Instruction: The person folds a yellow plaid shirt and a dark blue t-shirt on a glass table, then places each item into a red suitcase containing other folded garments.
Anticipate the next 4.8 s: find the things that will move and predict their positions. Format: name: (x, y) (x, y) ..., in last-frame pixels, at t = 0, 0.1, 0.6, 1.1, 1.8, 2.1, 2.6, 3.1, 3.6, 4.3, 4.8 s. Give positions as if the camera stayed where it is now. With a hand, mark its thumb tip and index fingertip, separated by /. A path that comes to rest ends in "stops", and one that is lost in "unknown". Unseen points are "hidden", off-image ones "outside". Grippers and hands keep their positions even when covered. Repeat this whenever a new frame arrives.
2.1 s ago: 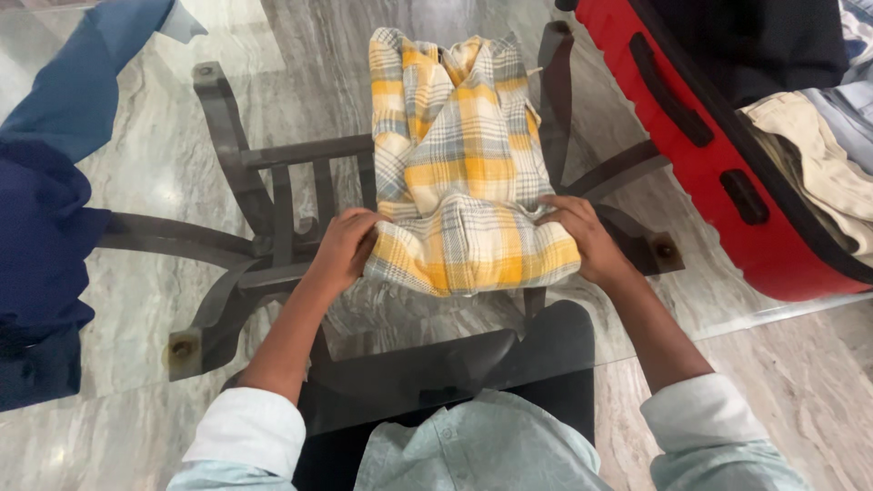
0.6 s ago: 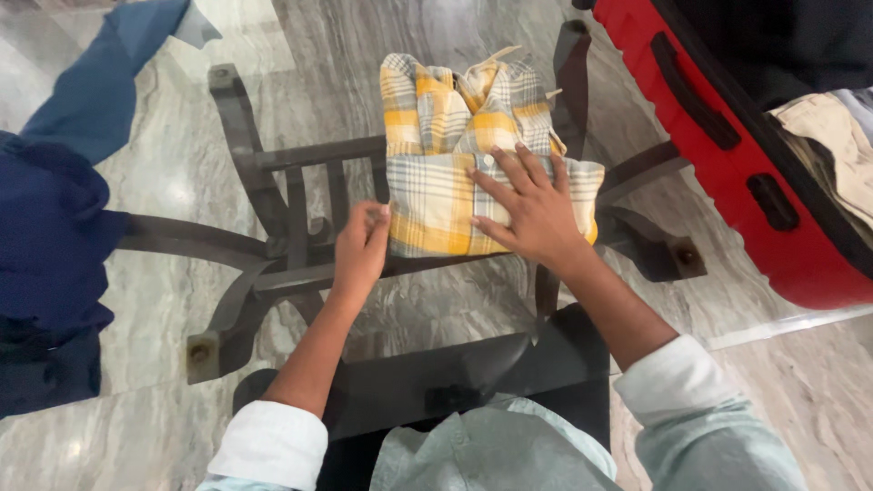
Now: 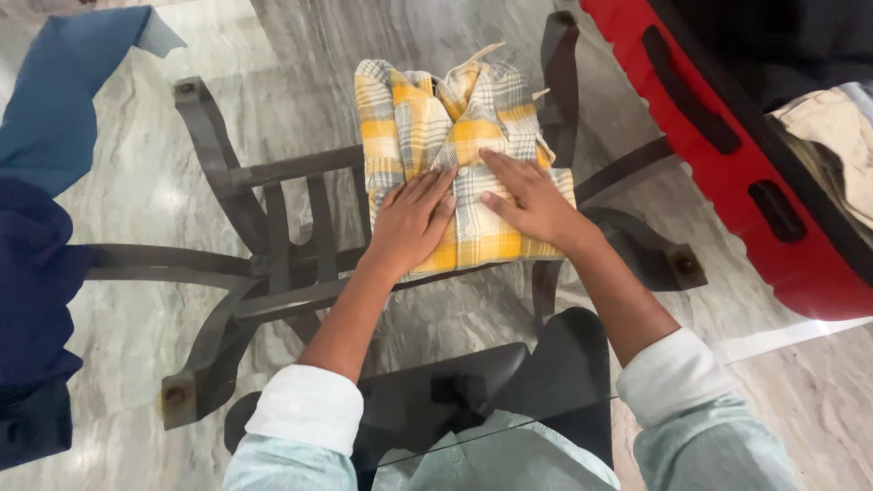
yellow plaid shirt: (461, 166) (460, 166) (455, 205) (456, 225) (465, 228) (459, 204) (440, 173) (440, 177) (441, 174) (436, 189) (432, 254)
left hand: (451, 205)/(451, 170) (448, 203)/(449, 169) (448, 253)/(445, 213) (339, 288)/(376, 261) (376, 285)/(390, 249) (369, 241)/(373, 243) (348, 167)/(358, 198) (340, 179)/(357, 189) (444, 148)/(444, 103) (435, 137)/(435, 131) (426, 209)/(418, 182)
right hand: (484, 198)/(483, 152) (484, 202)/(487, 156) (483, 255)/(478, 199) (580, 243)/(567, 216) (551, 267)/(545, 229) (555, 225)/(548, 213) (526, 143)/(524, 167) (535, 137)/(540, 133) (444, 144)/(446, 94) (438, 131)/(439, 118) (424, 208)/(428, 182)

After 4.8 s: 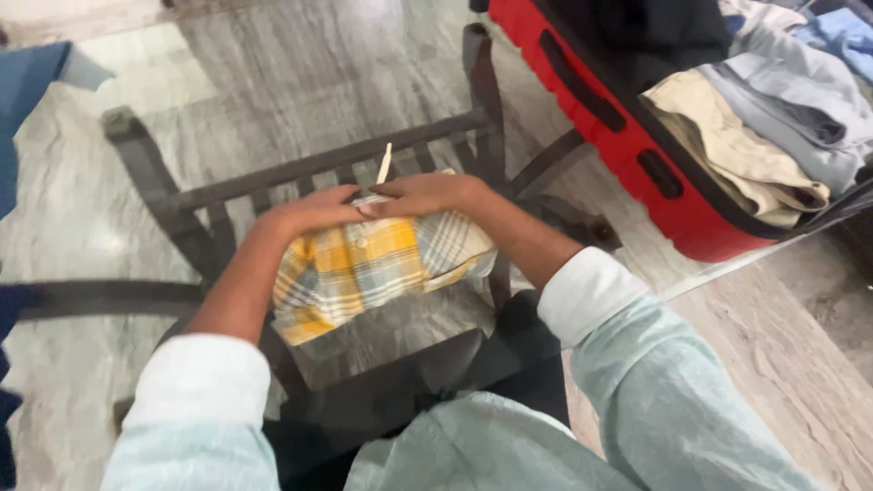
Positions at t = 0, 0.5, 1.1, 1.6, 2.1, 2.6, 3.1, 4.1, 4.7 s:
yellow plaid shirt: (382, 259) (397, 310) (365, 217) (366, 255) (362, 262) (351, 266) (365, 259) (360, 264) (355, 266)
left hand: (372, 217)/(364, 193) (369, 297)/(359, 279) (351, 273)/(359, 251) (349, 329)/(323, 290) (322, 308)/(318, 274) (334, 291)/(324, 270) (324, 266)/(312, 249) (324, 275)/(316, 245) (325, 279)/(304, 240)
right hand: (368, 214)/(372, 192) (410, 278)/(388, 246) (418, 255)/(393, 236) (419, 302)/(421, 270) (426, 268)/(423, 258) (419, 285)/(426, 271) (345, 233)/(335, 214) (353, 253)/(348, 241) (329, 269)/(323, 240)

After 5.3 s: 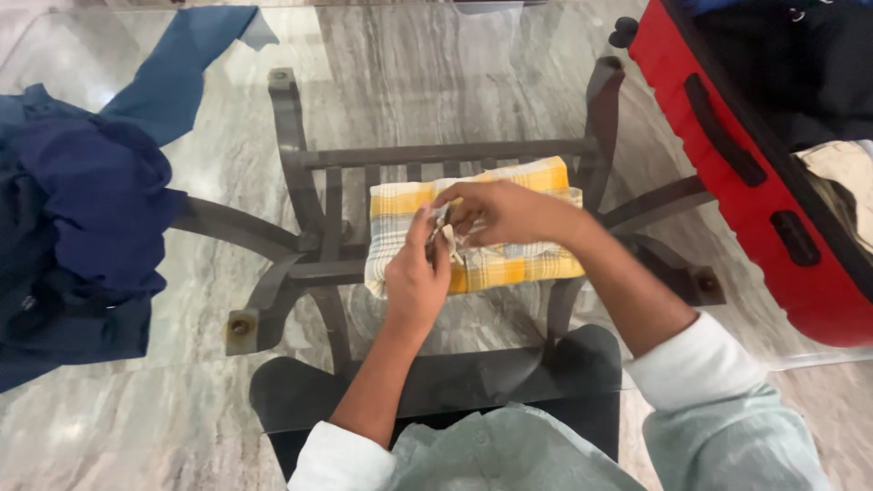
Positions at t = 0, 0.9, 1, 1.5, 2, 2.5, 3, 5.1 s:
yellow plaid shirt: (475, 229) (475, 229) (472, 229) (472, 228) (476, 233) (479, 233) (453, 234) outside
left hand: (441, 240)/(423, 205) (441, 246)/(436, 216) (440, 244)/(434, 215) (453, 250)/(452, 226) (415, 259)/(422, 221) (440, 304)/(444, 274) (397, 276)/(384, 250) unknown
right hand: (466, 245)/(437, 205) (461, 257)/(434, 202) (452, 252)/(433, 212) (467, 242)/(450, 195) (567, 219)/(542, 191) (568, 283)/(559, 248) (543, 247)/(546, 223) outside

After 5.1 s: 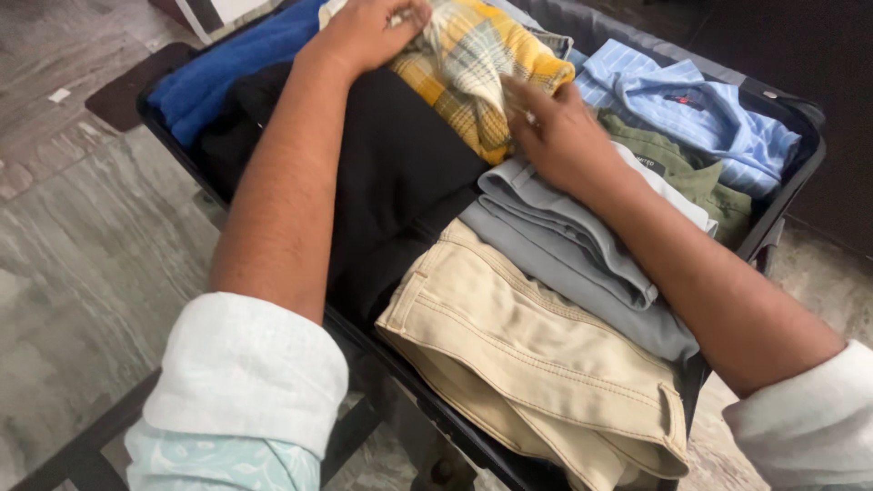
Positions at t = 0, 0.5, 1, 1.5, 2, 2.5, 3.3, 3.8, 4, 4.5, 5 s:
yellow plaid shirt: (457, 65) (440, 68) (440, 61) (435, 59) (427, 59) hidden hidden hidden hidden hidden hidden
right hand: (512, 126)/(512, 76) (453, 130)/(453, 62) (460, 152)/(450, 83) (461, 153)/(451, 83) (430, 139)/(424, 77) (387, 444)/(345, 384) outside outside outside (152, 451)/(160, 406) (189, 448)/(194, 416)

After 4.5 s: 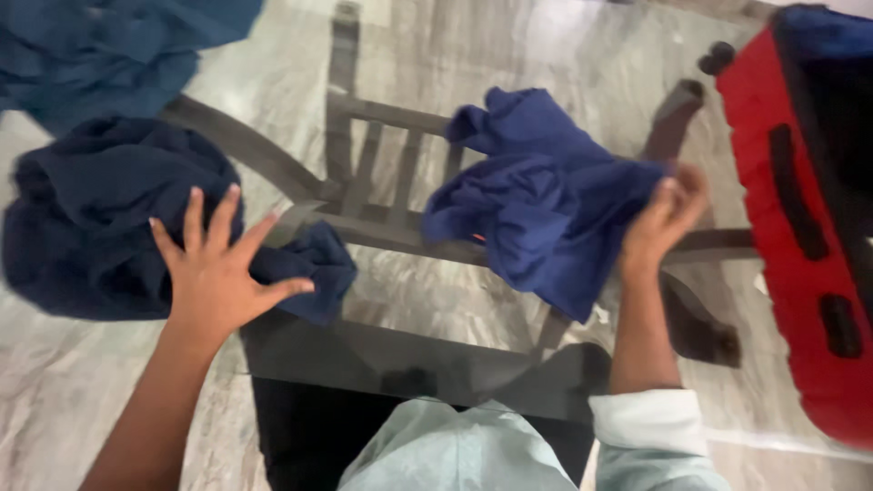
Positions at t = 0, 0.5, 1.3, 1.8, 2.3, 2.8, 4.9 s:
dark blue t-shirt with shield print: (546, 205) (571, 206) (579, 205) (667, 178) (661, 129) (539, 215) (584, 14)
dark navy garment: (130, 218) (81, 160) stops
left hand: (303, 288)/(269, 225) (319, 217)/(300, 183) (407, 145)/(390, 109) (411, 113)/(441, 127) unknown
right hand: (660, 181)/(685, 166) (638, 202)/(633, 192) (785, 218)/(795, 203) outside outside outside outside

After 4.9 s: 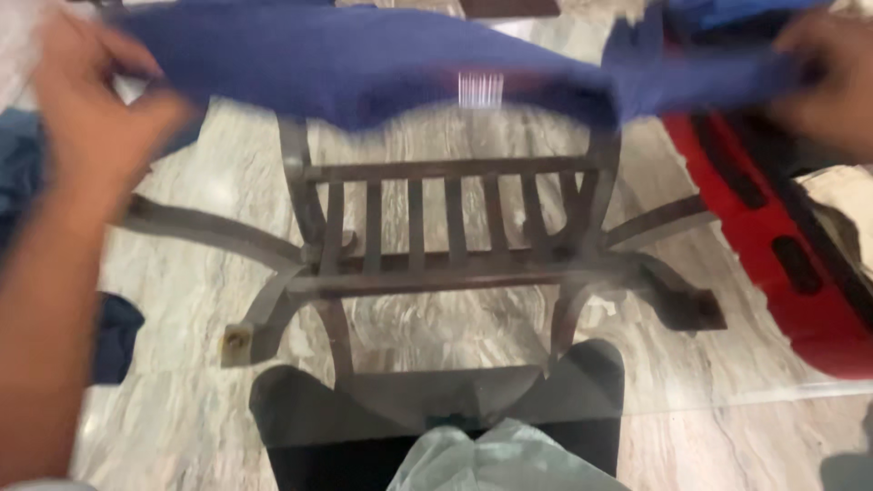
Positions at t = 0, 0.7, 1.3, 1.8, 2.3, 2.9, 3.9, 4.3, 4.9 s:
dark blue t-shirt with shield print: (423, 61) (428, 215) (424, 236) (426, 241) (422, 239) (418, 230) (490, 233) (487, 254) (482, 258)
left hand: (197, 120)/(165, 105) (316, 346)/(315, 323) (297, 387)/(299, 361) (345, 404)/(344, 394) (290, 344)/(234, 321) (262, 370)/(249, 336) (441, 392)/(450, 339) (406, 413)/(374, 363) (382, 425)/(377, 402)
right hand: (765, 161)/(770, 113) (575, 341)/(562, 317) (573, 398)/(556, 355) (564, 414)/(556, 394) (380, 271)/(373, 258) (227, 172)/(236, 138) (547, 159)/(557, 142) (444, 299)/(428, 274) (468, 356)/(459, 340)

